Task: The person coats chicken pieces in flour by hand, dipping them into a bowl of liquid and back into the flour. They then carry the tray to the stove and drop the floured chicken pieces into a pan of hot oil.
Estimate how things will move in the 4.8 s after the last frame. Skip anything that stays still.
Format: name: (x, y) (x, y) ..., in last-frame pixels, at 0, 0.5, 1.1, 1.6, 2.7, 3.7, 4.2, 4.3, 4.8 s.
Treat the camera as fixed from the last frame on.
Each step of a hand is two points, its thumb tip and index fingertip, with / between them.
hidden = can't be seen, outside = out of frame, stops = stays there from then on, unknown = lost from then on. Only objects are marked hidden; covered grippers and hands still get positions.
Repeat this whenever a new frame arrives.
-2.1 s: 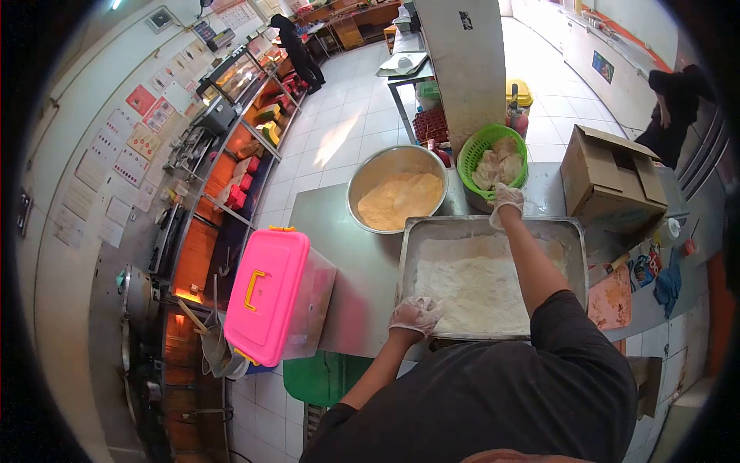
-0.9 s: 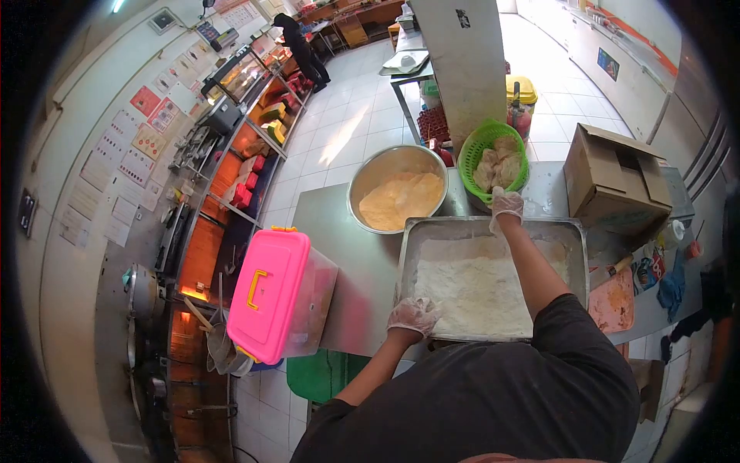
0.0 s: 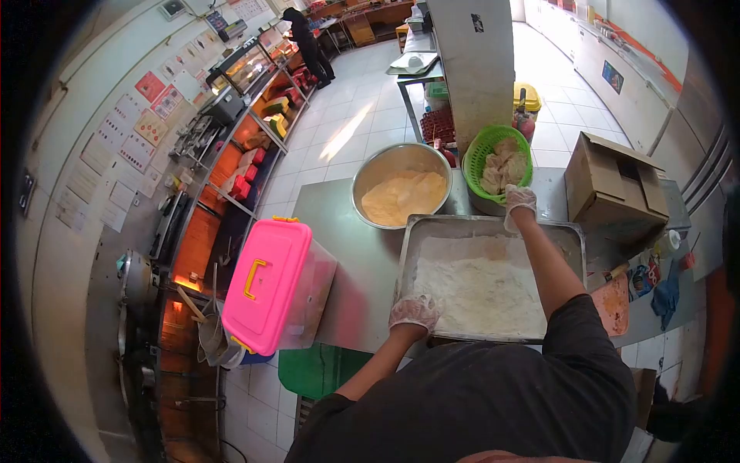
green plastic colander: (497, 163) (502, 162) (503, 178) (503, 173) (517, 170) (502, 181) stops
pile of raw chicken pieces: (503, 168) (510, 166) (504, 179) (509, 174) (526, 170) (485, 294) stops
left hand: (437, 309)/(429, 307) (426, 311)/(427, 308) (434, 314)/(427, 309) (437, 308)/(427, 303) (448, 290)/(441, 279) (459, 201)/(464, 195) (434, 311)/(431, 310) (440, 320)/(437, 319) (456, 270)/(462, 279)
right hand: (511, 193)/(511, 195) (518, 196)/(519, 197) (517, 189)/(514, 188) (519, 182)/(517, 184) (539, 195)/(545, 200) (537, 195)/(542, 190) (537, 292)/(538, 285) (528, 317)/(528, 313) (530, 279)/(521, 280)

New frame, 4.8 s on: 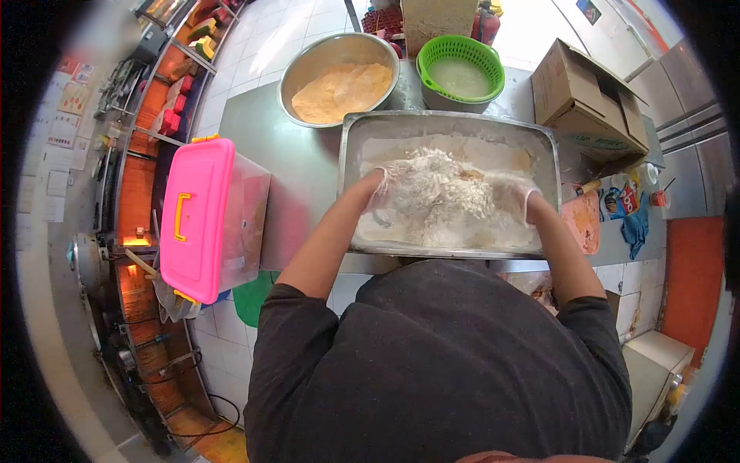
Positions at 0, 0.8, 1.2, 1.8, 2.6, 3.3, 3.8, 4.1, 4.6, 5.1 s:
pile of raw chicken pieces: (449, 194) (445, 201) (450, 179) (447, 196) stops
left hand: (410, 169)/(417, 180) (404, 166)/(405, 172) (424, 139)/(452, 148) (412, 172)/(432, 182) (398, 161)/(402, 172) (387, 145)/(391, 155) (411, 155)/(408, 159) (435, 157)/(454, 175) (420, 190)/(423, 204) (392, 141)/(386, 138)
right hand: (498, 183)/(487, 183) (497, 172)/(491, 173) (483, 154)/(469, 157) (472, 182)/(461, 185) (499, 154)/(492, 155) (502, 144)/(496, 147) (495, 151)/(485, 154) (460, 169)/(455, 172) (468, 191)/(463, 200) (508, 143)/(495, 148)

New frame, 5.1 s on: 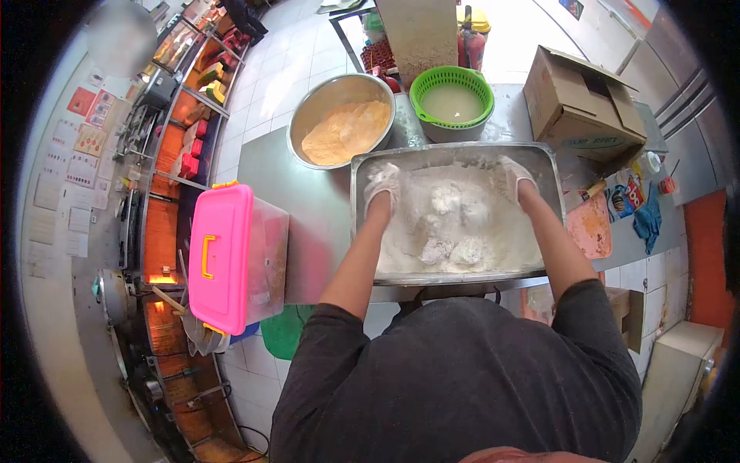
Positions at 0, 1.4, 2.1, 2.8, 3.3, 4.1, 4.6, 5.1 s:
left hand: (396, 175)/(392, 172) (406, 177)/(410, 186) (441, 213)/(452, 227) (412, 178)/(421, 186) (430, 199)/(443, 212) (433, 172)/(444, 173) (434, 189)/(453, 199) (444, 218)/(456, 238)
right hand: (503, 161)/(493, 169) (495, 165)/(486, 170) (452, 220)/(446, 223) (455, 183)/(446, 184) (468, 214)/(464, 215) (480, 174)/(464, 176) (457, 205)/(448, 213) (470, 214)/(465, 225)

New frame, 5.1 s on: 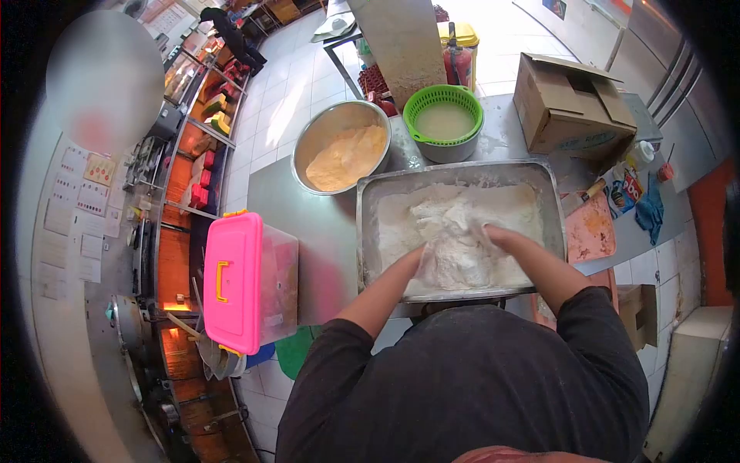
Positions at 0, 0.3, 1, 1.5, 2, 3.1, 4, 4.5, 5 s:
rectangular metal flour tray: (460, 231) (460, 231) (460, 231) (460, 231) (460, 231) (458, 233) (346, 358) (299, 428) outside
pile of raw chicken pieces: (453, 243) (450, 230) (447, 230) (454, 241) (453, 239) (445, 253) (338, 387) (297, 446) outside
left hand: (445, 233)/(458, 251) (440, 222)/(449, 226) (419, 197)/(434, 203) (441, 218)/(457, 226) (436, 212)/(457, 210) (354, 257)/(355, 259) (304, 421)/(317, 416) outside outside
right hand: (469, 227)/(466, 238) (471, 214)/(465, 216) (470, 189)/(465, 194) (468, 219)/(462, 221) (432, 217)/(430, 193) (554, 218)/(563, 215) (379, 315)/(381, 295) (271, 382)/(273, 373) (232, 446)/(229, 439)

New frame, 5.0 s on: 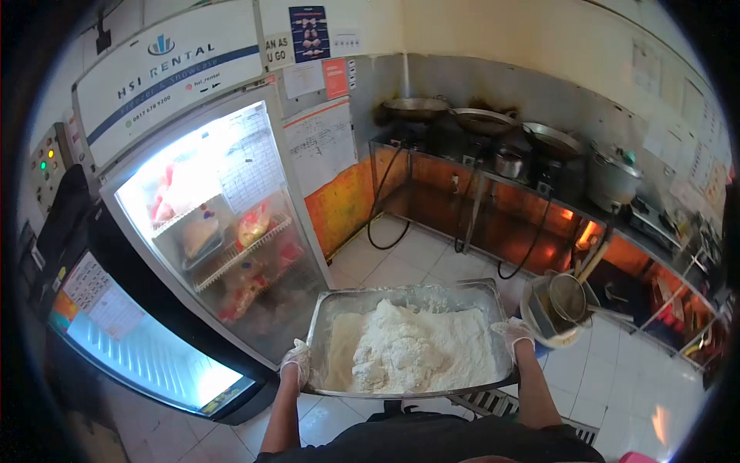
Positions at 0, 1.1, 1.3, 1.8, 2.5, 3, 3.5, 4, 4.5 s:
rectangular metal flour tray: (409, 339) (412, 181) (416, 168) (423, 151) (420, 159) (421, 162) (420, 158) (417, 147) (417, 147)
pile of raw chicken pieces: (395, 347) (405, 178) (407, 164) (416, 146) (415, 146) (413, 153) stops
left hand: (300, 338)/(314, 355) (355, 168)/(356, 181) (363, 150)/(367, 160) (376, 137)/(377, 146) (387, 141)/(388, 147) (387, 148)/(388, 152) (389, 144)/(390, 150) (392, 133)/(390, 135) (413, 142)/(415, 144)
right hand: (494, 332)/(501, 325) (463, 176)/(463, 180) (461, 170)/(462, 172) (460, 151)/(462, 153) (451, 150)/(456, 155) (417, 156)/(425, 155) (425, 156)/(428, 156) (431, 141)/(433, 143) (421, 142)/(422, 144)

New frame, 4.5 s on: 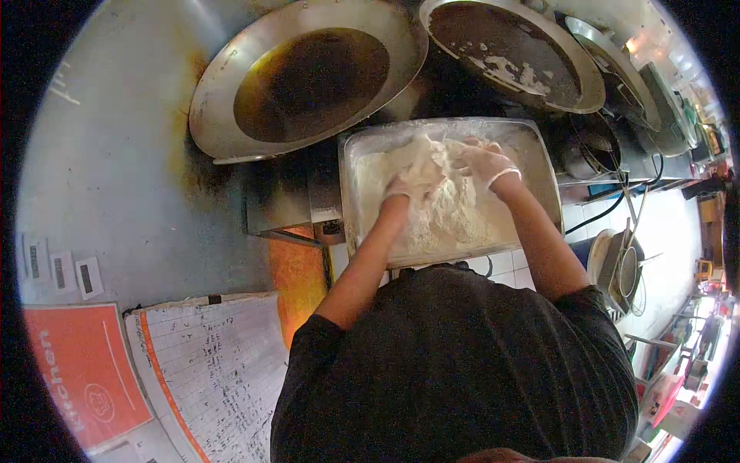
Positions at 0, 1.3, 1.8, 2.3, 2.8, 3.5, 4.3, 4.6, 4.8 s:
flour-coated chicken piece: (468, 157) (481, 170) (547, 154) (565, 57) (589, 26) (589, 26) (589, 26) hidden hidden
flour-coated chicken piece: hidden hidden hidden hidden hidden (505, 184) (538, 83) (553, 77) (553, 77)
left hand: (431, 179)/(431, 176) (428, 164)/(430, 162) (433, 160)/(436, 163) (447, 174)/(441, 172) (444, 190)/(441, 188) (453, 200)/(456, 192) (444, 201)/(444, 185) (420, 200)/(418, 191) (417, 200)/(420, 190)
right hand: (457, 167)/(451, 163) (473, 173)/(474, 168) (512, 157)/(513, 152) (558, 66)/(561, 67) (548, 129)/(552, 118) (518, 186)/(510, 174) (552, 67)/(560, 71) (591, 80)/(586, 74) (526, 194)/(523, 192)

